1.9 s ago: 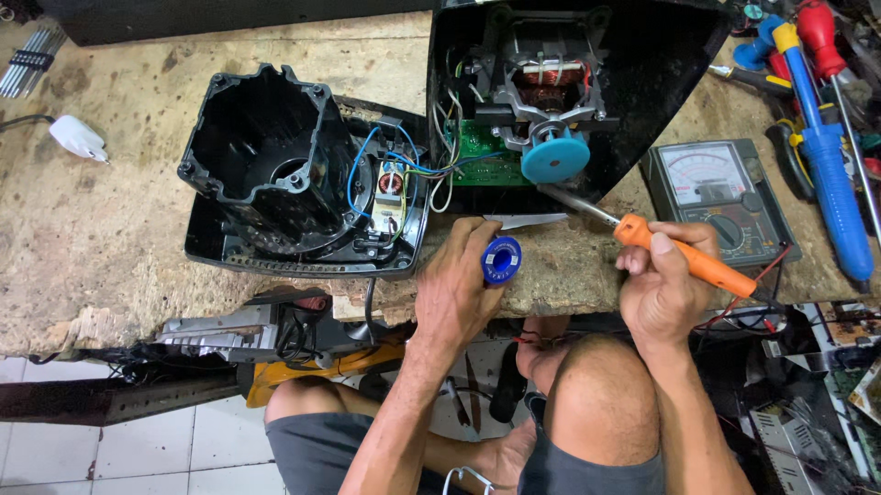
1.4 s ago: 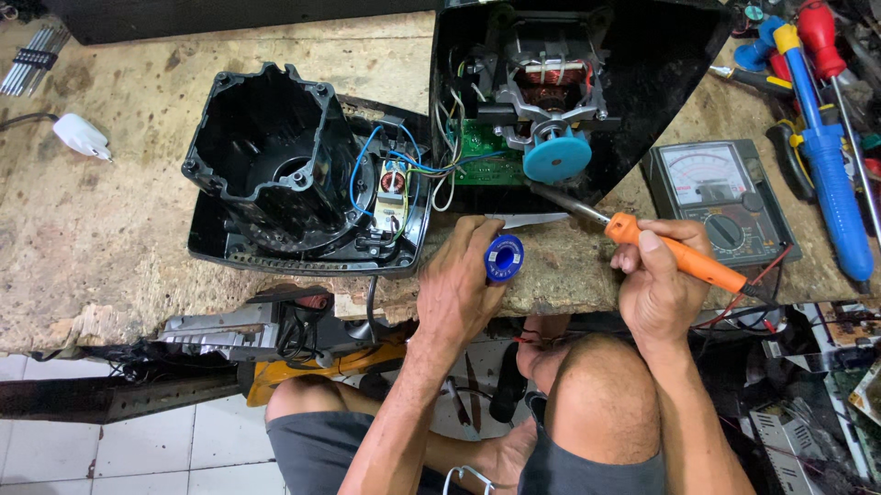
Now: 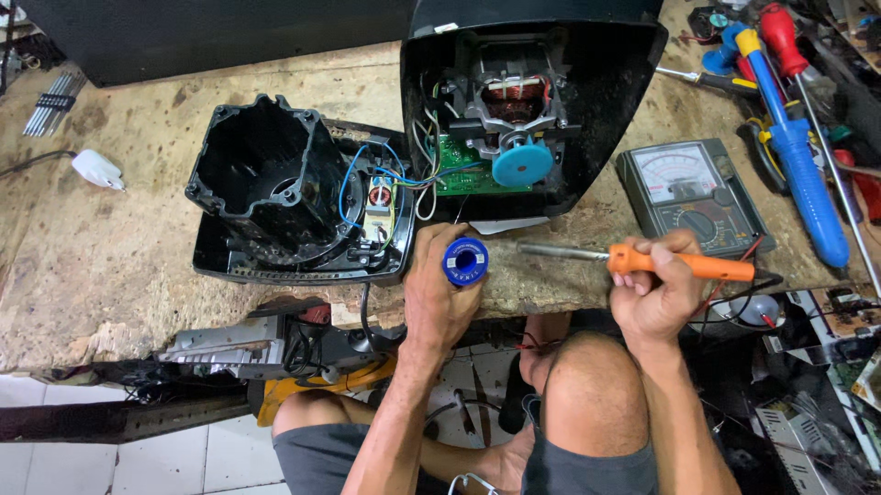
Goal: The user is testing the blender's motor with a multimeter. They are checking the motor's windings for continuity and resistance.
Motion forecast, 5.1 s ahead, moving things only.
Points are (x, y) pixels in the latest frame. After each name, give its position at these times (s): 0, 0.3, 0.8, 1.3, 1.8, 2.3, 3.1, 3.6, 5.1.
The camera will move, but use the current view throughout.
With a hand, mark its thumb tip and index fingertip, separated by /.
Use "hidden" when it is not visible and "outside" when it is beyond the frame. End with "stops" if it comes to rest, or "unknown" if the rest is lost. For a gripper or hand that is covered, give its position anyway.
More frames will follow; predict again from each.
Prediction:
orange-handled soldering iron: (641, 260) (656, 264) (634, 249) (623, 246) stops
blue spool of solder wire: (465, 261) (476, 261) (499, 249) stops
left hand: (482, 270)/(466, 226) (492, 268)/(473, 230) (510, 253)/(494, 217) stops
right hand: (656, 252)/(647, 253) (671, 262)/(669, 267) (645, 252)/(651, 247) (631, 249)/(637, 242) stops

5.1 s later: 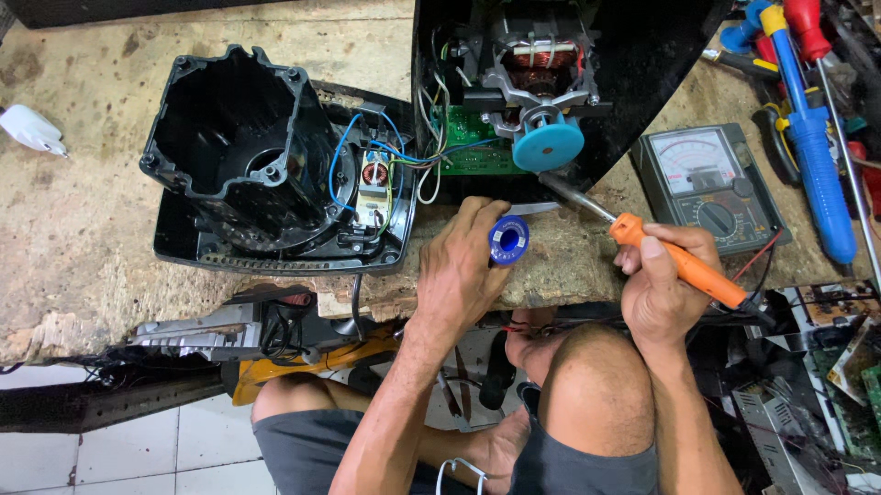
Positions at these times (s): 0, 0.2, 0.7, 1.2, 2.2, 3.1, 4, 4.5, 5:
right hand: (651, 241)/(656, 236) (650, 241)/(654, 236) (648, 241)/(654, 236) (662, 246)/(669, 239) (648, 242)/(654, 237) (650, 243)/(657, 240) (641, 242)/(645, 233) (638, 242)/(644, 234) (632, 244)/(640, 237)

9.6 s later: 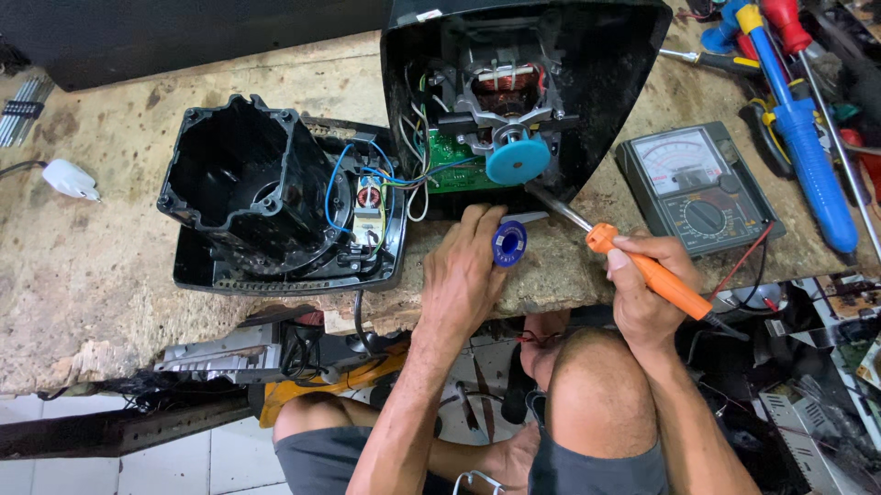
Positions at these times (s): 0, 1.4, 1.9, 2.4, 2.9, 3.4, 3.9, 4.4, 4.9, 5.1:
orange-handled soldering iron: (615, 249) (689, 296) (722, 330) (604, 388) (617, 390) (608, 391) (626, 379) (716, 340) (625, 243) (609, 223)
blue spool of solder wire: (509, 243) (458, 255) (459, 263) (504, 441) (498, 454) (478, 444) (437, 415) (390, 360) (454, 287) (460, 277)
left hand: (505, 261)/(503, 210) (489, 251)/(463, 223) (488, 258)/(465, 232) (551, 457)/(545, 416) (550, 475)/(536, 441) (509, 473)/(513, 423) (481, 440)/(469, 409) (426, 325)/(408, 335) (457, 259)/(447, 260) (463, 253)/(454, 252)
right hand: (618, 251)/(624, 242) (702, 296)/(704, 293) (749, 349)/(740, 332) (583, 419)/(584, 407) (575, 409)/(599, 409) (577, 409)/(588, 410) (593, 395)/(616, 397) (740, 374)/(730, 344) (634, 248)/(639, 231) (627, 226)/(623, 210)

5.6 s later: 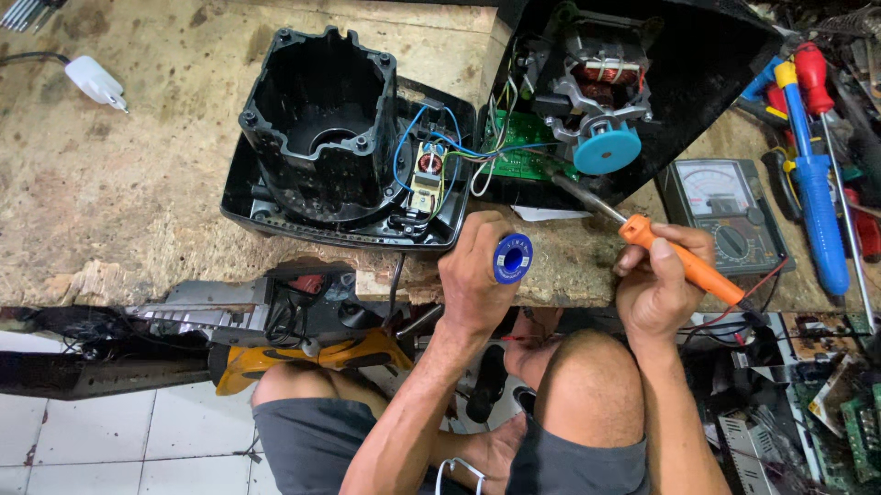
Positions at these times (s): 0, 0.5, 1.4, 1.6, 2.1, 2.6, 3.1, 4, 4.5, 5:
orange-handled soldering iron: (651, 239) (646, 237) (642, 235) (642, 235) (642, 234) (640, 235) (641, 234) (645, 239) (643, 237) (632, 236)
blue spool of solder wire: (512, 257) (509, 261) (509, 262) (507, 262) (504, 263) (503, 271) (504, 271) (504, 283) stops
left hand: (515, 241)/(514, 233) (514, 246)/(512, 238) (513, 247)/(512, 240) (511, 247)/(511, 241) (507, 245)/(506, 241) (506, 253)/(504, 247) (502, 252)/(505, 249) (513, 252)/(510, 256) stops
right hand: (661, 243)/(664, 232) (653, 242)/(656, 234) (648, 240)/(652, 232) (649, 239)/(652, 230) (649, 238)/(651, 228) (648, 241)/(651, 231) (648, 240)/(650, 228) (653, 246)/(649, 227) (648, 245)/(646, 228) (638, 245)/(638, 227)

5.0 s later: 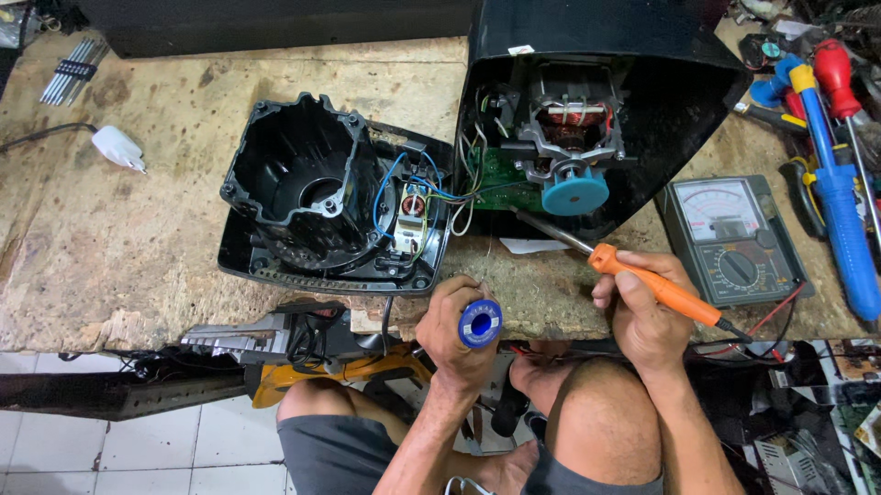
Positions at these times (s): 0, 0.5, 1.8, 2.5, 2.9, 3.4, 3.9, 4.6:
orange-handled soldering iron: (619, 267) (621, 267) (634, 268) (627, 248) (619, 246) (616, 247) stops
blue spool of solder wire: (480, 323) (480, 324) (483, 328) (487, 307) (488, 304) stops
left hand: (484, 283)/(483, 296) (484, 283)/(483, 298) (487, 286)/(487, 298) (490, 267)/(490, 281) stops
right hand: (625, 277)/(626, 257) (625, 279)/(627, 259) (641, 276)/(640, 259) (636, 249)/(632, 236) (628, 249)/(626, 234) (626, 248)/(622, 235) (618, 247)/(617, 233) (614, 248)/(617, 236)

